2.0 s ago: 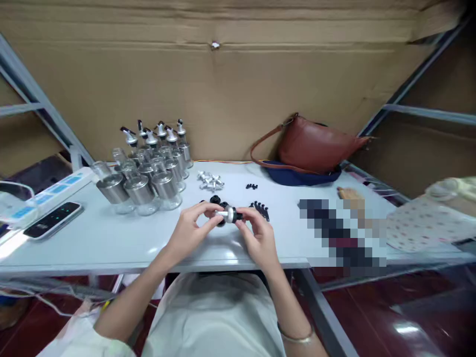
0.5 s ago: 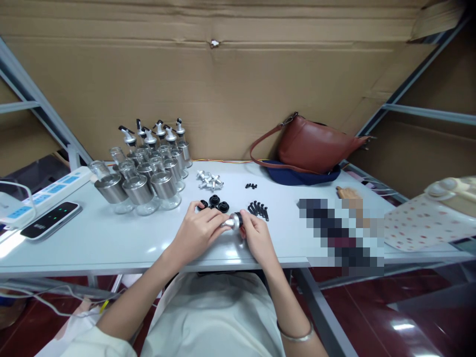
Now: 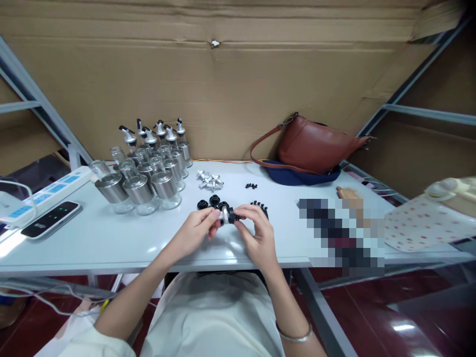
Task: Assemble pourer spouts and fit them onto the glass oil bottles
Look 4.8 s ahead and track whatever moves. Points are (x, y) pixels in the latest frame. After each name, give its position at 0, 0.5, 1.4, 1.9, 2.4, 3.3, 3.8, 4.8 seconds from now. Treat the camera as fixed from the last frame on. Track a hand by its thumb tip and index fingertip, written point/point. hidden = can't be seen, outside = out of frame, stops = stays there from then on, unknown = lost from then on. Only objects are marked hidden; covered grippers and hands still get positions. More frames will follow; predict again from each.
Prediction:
left hand: (220, 210)/(216, 230) (223, 213)/(220, 225) (222, 213)/(218, 230) (222, 214)/(216, 235) (226, 223)/(225, 225) (219, 213)/(216, 228) (223, 217)/(220, 222) (225, 215)/(219, 232)

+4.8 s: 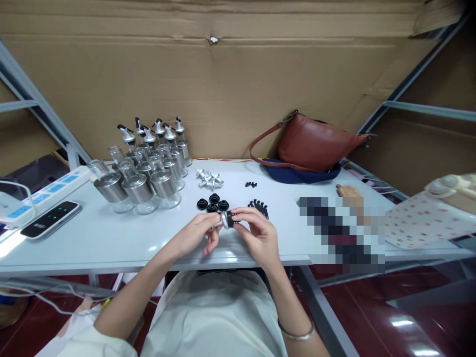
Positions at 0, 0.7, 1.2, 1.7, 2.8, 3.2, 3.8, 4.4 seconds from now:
silver pourer spout cap: (224, 219) (237, 226) (236, 220) (227, 219) (223, 216) hidden hidden hidden
black round stopper: (231, 219) (242, 224) (242, 218) (234, 218) (233, 215) (230, 215) (228, 218) (229, 221)
left hand: (224, 214)/(218, 231) (229, 230)/(233, 229) (231, 219)/(232, 232) (228, 216)/(224, 230) (220, 210)/(215, 229) (204, 191)/(202, 197) (200, 190)/(205, 189) (220, 196)/(221, 197)
right hand: (235, 223)/(230, 220) (241, 214)/(243, 220) (243, 218)/(244, 215) (238, 224)/(235, 219) (235, 222)/(236, 214) (233, 219)/(230, 214) (234, 222)/(228, 218) (234, 221)/(227, 216)

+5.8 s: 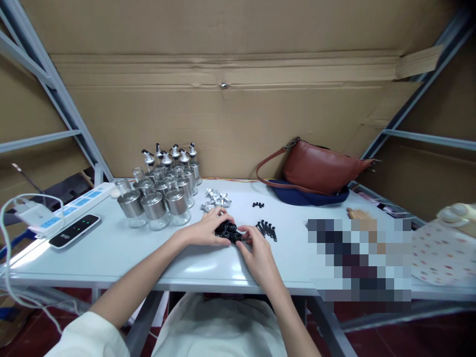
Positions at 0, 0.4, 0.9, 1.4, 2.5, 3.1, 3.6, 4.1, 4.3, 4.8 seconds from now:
glass oil bottle with steel sleeve: (189, 181) (189, 181) (189, 181) (188, 180) (168, 218) (179, 220) (212, 265) (231, 281) (232, 281) (197, 243)
silver pourer spout with black stopper: (184, 158) (184, 158) (184, 158) (183, 156) (158, 188) (170, 190) (209, 233) (233, 243) (234, 243) (272, 219)
black spout flip lever: hidden hidden hidden hidden (150, 182) (166, 181) (206, 220) (238, 233) (239, 233) (284, 205)
left hand: (229, 244)/(234, 225) (225, 247)/(234, 225) (225, 251)/(236, 225) (186, 152)/(183, 151) (155, 179)/(157, 182) (180, 195)/(176, 191) (208, 239)/(220, 238) (233, 253)/(242, 235) (233, 255)/(243, 240) (194, 211)/(199, 211)
right hand: (241, 241)/(236, 232) (240, 241)/(233, 234) (239, 241)/(234, 229) (245, 234)/(242, 229) (247, 233)/(245, 228) (246, 232)/(245, 228) (234, 242)/(226, 222) (240, 248)/(222, 227) (239, 255)/(223, 233) (285, 217)/(267, 210)

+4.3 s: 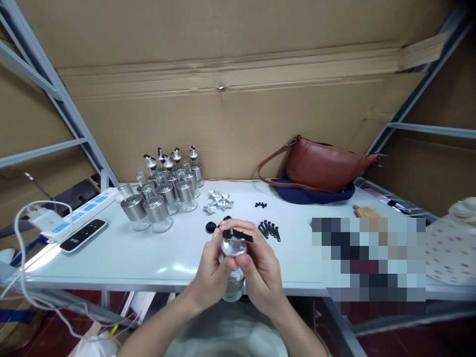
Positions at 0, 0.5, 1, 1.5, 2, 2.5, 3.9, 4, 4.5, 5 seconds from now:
glass oil bottle with steel sleeve: (234, 283) (199, 245) (180, 206) stops
silver pourer spout with black stopper: (234, 245) (272, 220) (255, 224) (250, 225) (239, 237) (249, 253) (236, 234) stops
black spout flip lever: (239, 234) (284, 205) (261, 213) (254, 215) (246, 225) (259, 238) (275, 242) (275, 242) (271, 242) (268, 238)
left hand: (233, 257)/(244, 241) (194, 214)/(200, 213) (176, 181)/(179, 186) (237, 229)/(233, 209) (244, 247)/(243, 236) (252, 270)/(247, 255) (241, 242)/(240, 231) stops
right hand: (238, 257)/(222, 235) (284, 218)/(267, 211) (257, 224)/(256, 219) (250, 228)/(251, 219) (247, 234)/(250, 218) (268, 230)/(254, 236) (271, 238)/(268, 236) (269, 237)/(267, 238) (274, 238)/(270, 240) (273, 236)/(267, 234)

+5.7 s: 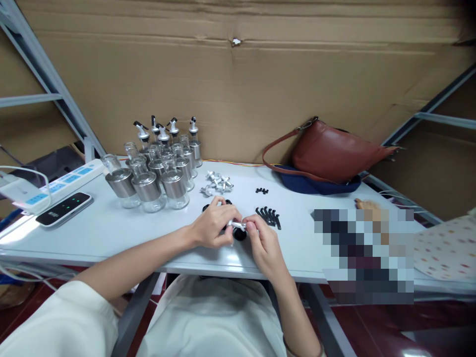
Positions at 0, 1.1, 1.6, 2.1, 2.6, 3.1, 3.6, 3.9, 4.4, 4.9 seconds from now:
silver pourer spout with black stopper: (235, 225) (232, 212) stops
small black spout tip: (246, 227) (271, 172) (272, 190) (271, 193) (268, 192) (269, 193) (271, 190) (269, 193) stops
left hand: (231, 229)/(239, 226) (237, 215)/(237, 213) stops
right hand: (248, 222)/(241, 229) (274, 174)/(272, 177) (275, 191)/(272, 193) (277, 195)/(272, 197) (272, 190)/(270, 192) (270, 194)/(270, 195) (275, 193)/(271, 192) (274, 197)/(270, 194) (260, 191)/(255, 190) (278, 197)/(274, 195)

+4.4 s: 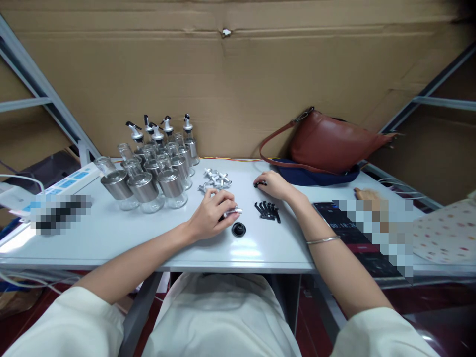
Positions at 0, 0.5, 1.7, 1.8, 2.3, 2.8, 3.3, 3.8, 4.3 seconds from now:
silver pourer spout with black stopper: (232, 211) (232, 210) (230, 206) (228, 204) (235, 192) (234, 205) (229, 193) (227, 184) (224, 189)
left hand: (235, 213)/(236, 211) (237, 213)/(236, 211) (235, 208)/(236, 206) (235, 207)/(235, 204) (230, 199)/(230, 192) (230, 205)/(232, 199) (228, 191)/(221, 197) (226, 173)/(220, 191) (227, 180)/(217, 193)
right hand: (259, 186)/(253, 185) (277, 191)/(272, 189) (247, 175)/(255, 186) (237, 188)/(246, 195) (239, 187)/(249, 201) (237, 201)/(250, 214) (231, 192)/(236, 206) (232, 189)/(231, 190) (241, 192)/(226, 190)

